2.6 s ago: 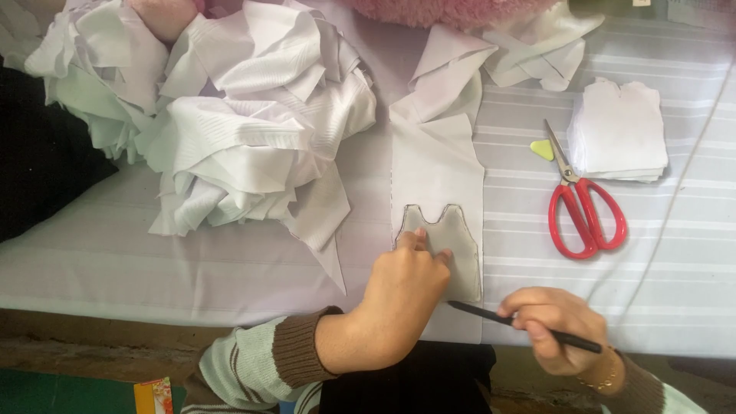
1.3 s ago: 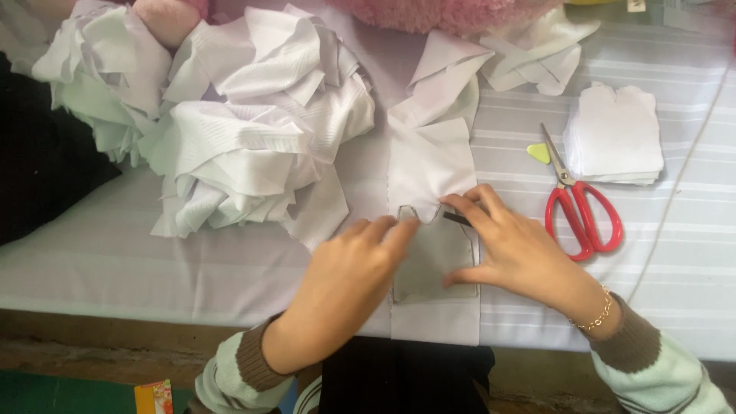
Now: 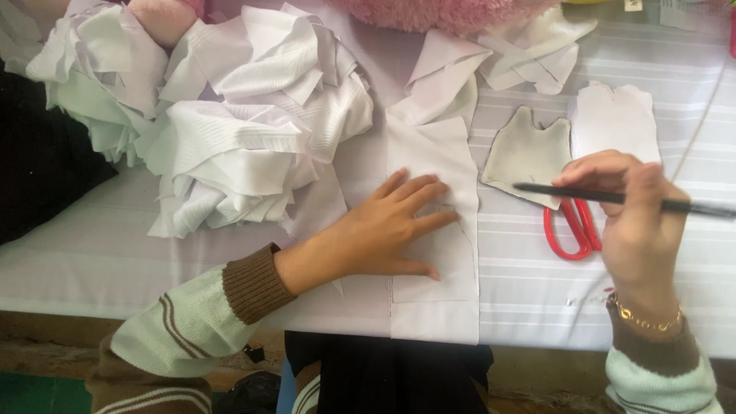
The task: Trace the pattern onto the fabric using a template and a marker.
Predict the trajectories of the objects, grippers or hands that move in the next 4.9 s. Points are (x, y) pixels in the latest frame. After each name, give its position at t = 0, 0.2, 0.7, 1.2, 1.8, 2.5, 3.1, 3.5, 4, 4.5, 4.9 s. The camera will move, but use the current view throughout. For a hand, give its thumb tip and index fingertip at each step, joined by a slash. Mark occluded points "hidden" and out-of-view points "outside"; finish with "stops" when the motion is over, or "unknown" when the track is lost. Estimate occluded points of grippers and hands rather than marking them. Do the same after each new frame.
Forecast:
grey vest-shaped template: (528, 160) (528, 160) (526, 158) (430, 242) (423, 242) stops
black marker pen: (627, 199) (611, 209) (580, 229) (500, 302) (499, 293) (492, 326) (491, 328) (505, 283) (497, 224) stops
long white fabric strip: (434, 184) (431, 188) (423, 192) stops
left hand: (439, 276)/(454, 216) (422, 267)/(450, 193) (426, 208)/(436, 160) (424, 238)/(426, 192) (419, 235)/(428, 194) (421, 260)/(438, 222) (411, 258)/(426, 216) (400, 179)/(418, 179) (395, 185)/(391, 189) stops
right hand: (651, 160)/(571, 184) (565, 185)/(542, 166) (549, 196)/(550, 177) (453, 287)/(440, 266) (441, 284)/(425, 254) (426, 316)/(437, 300) (428, 320)/(439, 299) (444, 288)/(452, 255) (440, 273)/(439, 187) stops

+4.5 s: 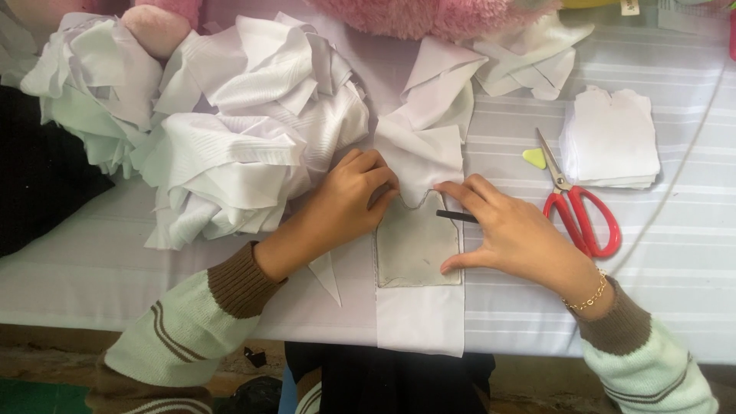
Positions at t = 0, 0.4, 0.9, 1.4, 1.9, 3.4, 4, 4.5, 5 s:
black marker pen: (495, 223) (496, 223) (497, 224) (497, 224) (497, 224) (497, 224) (497, 224) (509, 226) (538, 251)
left hand: (391, 192)/(392, 193) (391, 189)/(393, 193) (402, 218)/(397, 196) (402, 216)/(397, 195) (402, 217)/(398, 197) (398, 207)/(400, 189) (421, 212)/(425, 211) (424, 233)/(416, 241) (439, 278)/(445, 243)
right hand: (440, 274)/(437, 190) (440, 274)/(437, 187) (442, 275)/(437, 196) (441, 276)/(437, 192) (442, 274)/(436, 197) (440, 273)/(436, 196) (441, 273)/(436, 194) (454, 239)/(447, 198) (534, 230)/(512, 240)

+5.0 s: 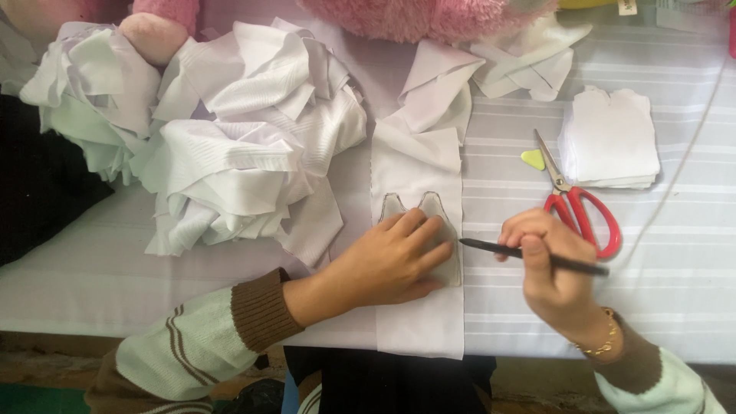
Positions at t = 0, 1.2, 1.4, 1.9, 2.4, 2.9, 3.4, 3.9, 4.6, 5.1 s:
grey vest-shaped template: (422, 244) (420, 244) (420, 244) (418, 242) (416, 239) (459, 220) (527, 177) stops
black marker pen: (534, 256) (518, 316) (521, 323) (523, 314) (592, 285) (539, 258) (612, 237) (480, 345) (470, 350) (465, 379)
long white fabric strip: (417, 190) (417, 190) (417, 190) (417, 190) (417, 190) (417, 190) (423, 197) (421, 216) (424, 220) (427, 223)
left hand: (436, 282)/(442, 248) (439, 286)/(434, 260) (439, 286)/(435, 259) (438, 287)/(435, 258) (427, 280)/(454, 256) (442, 256)/(446, 201) (385, 198)/(408, 187) (372, 190)/(400, 177) (375, 181)/(396, 175) (383, 184)/(394, 163)
right hand: (529, 235)/(508, 245) (511, 294)/(500, 302) (514, 299)/(500, 312) (519, 289)/(503, 311) (570, 255)/(548, 281) (503, 244)/(491, 227) (553, 223)/(543, 189) (441, 373)/(431, 365) (455, 346)/(443, 358) (435, 392)/(430, 386)

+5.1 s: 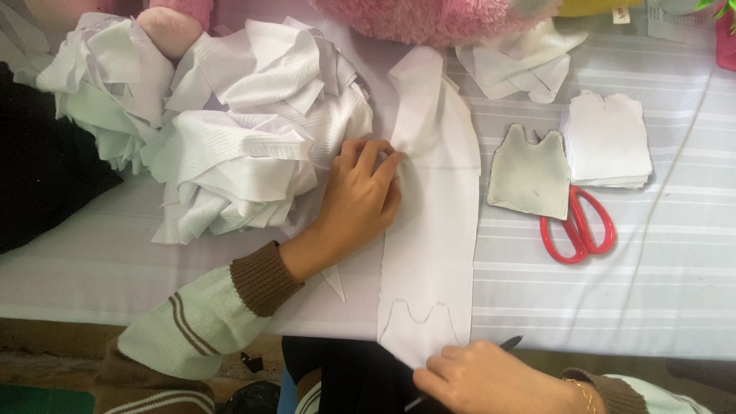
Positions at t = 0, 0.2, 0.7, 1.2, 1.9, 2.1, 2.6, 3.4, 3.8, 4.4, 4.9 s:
grey vest-shaped template: (529, 174) (529, 174) (530, 171) (444, 239) (425, 253) (426, 254) (428, 257) (428, 261) (427, 262) (427, 266) (432, 271)
black marker pen: (466, 373) (478, 357) (562, 223) (478, 299) (501, 261) (502, 263) (504, 264) (505, 265) (504, 266) (505, 270) (535, 271)
left hand: (390, 179)/(401, 158) (388, 181)/(401, 161) (378, 183)/(401, 156) (404, 185)/(415, 170) (395, 187)/(410, 183) (392, 186)/(410, 182) (392, 187)/(410, 183) (430, 232)/(412, 186) (428, 234)/(412, 187) (428, 229)/(435, 235) (425, 237)/(435, 243)
right hand: (436, 385)/(432, 380) (451, 379)/(430, 362) (530, 211)/(515, 182) (448, 281)/(425, 260) (436, 295)/(433, 229) (437, 297)/(434, 230) (439, 300)/(436, 232) (439, 302)/(435, 235) (438, 303)/(434, 235) (438, 305)/(439, 243) (491, 280)/(483, 253)

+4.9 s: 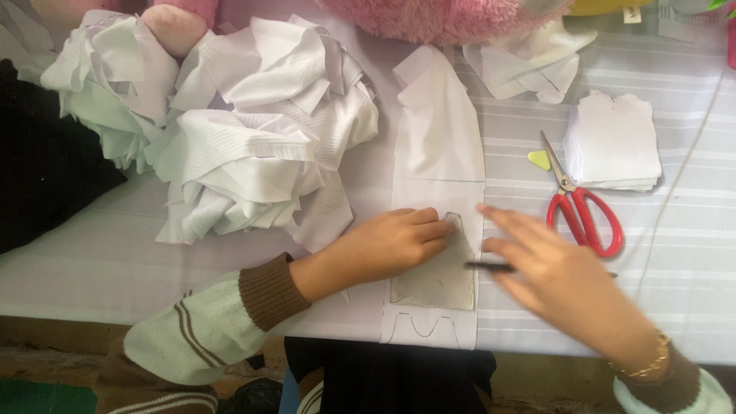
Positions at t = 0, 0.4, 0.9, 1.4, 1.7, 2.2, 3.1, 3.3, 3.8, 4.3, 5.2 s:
black marker pen: (538, 270) (556, 234) (532, 237) (522, 239) (529, 257) (521, 248) (535, 287) (532, 294) (534, 306) (530, 335) (554, 314)
left hand: (427, 235)/(437, 241) (437, 246)/(441, 248) (444, 265)/(444, 255) (439, 290)/(468, 263) (440, 293)/(467, 263) (439, 291)/(467, 262) (446, 286)/(459, 261) (449, 283)/(461, 265) (450, 299)/(462, 262) stops
right hand: (494, 278)/(486, 252) (551, 215)/(531, 227) (535, 219)/(516, 234) (512, 223)/(500, 239) (518, 242)/(505, 256) (513, 235)/(501, 247) (534, 273)/(514, 282) (530, 284)/(513, 287) (534, 296)/(515, 300) (527, 324)/(511, 327) (551, 291)/(532, 315)

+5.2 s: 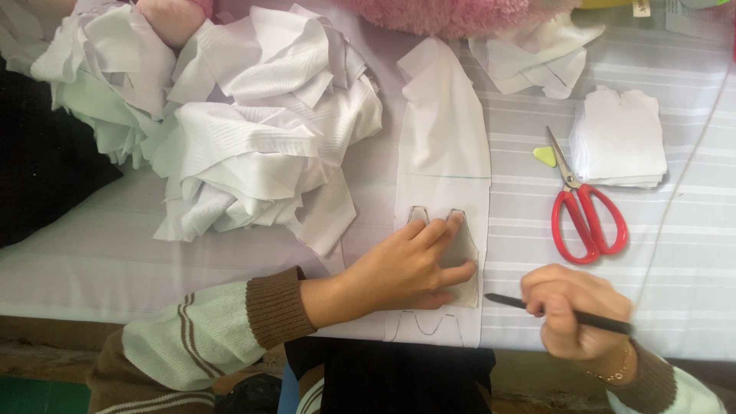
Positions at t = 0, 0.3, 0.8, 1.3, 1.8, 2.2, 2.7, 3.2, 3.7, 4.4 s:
black marker pen: (559, 313) (555, 295) (591, 306) (563, 326) (563, 355) (578, 272) (535, 211) (539, 207) (532, 207) (520, 221)
left hand: (453, 297)/(461, 264) (455, 289)/(462, 264) (474, 308)/(462, 267) (468, 299)/(465, 264) (471, 301)/(467, 264) (471, 297)/(469, 260) (470, 298)/(471, 257) (472, 300)/(478, 257) (473, 299)/(478, 257) (472, 300)/(471, 253)
right hand: (556, 290)/(536, 313) (553, 289)/(546, 287) (573, 291)/(607, 301) (549, 312)/(562, 311) (542, 334)/(551, 337) (560, 256)/(554, 268) (517, 202)/(525, 202) (521, 195)/(523, 198) (515, 196)/(518, 198) (499, 211)/(503, 212)

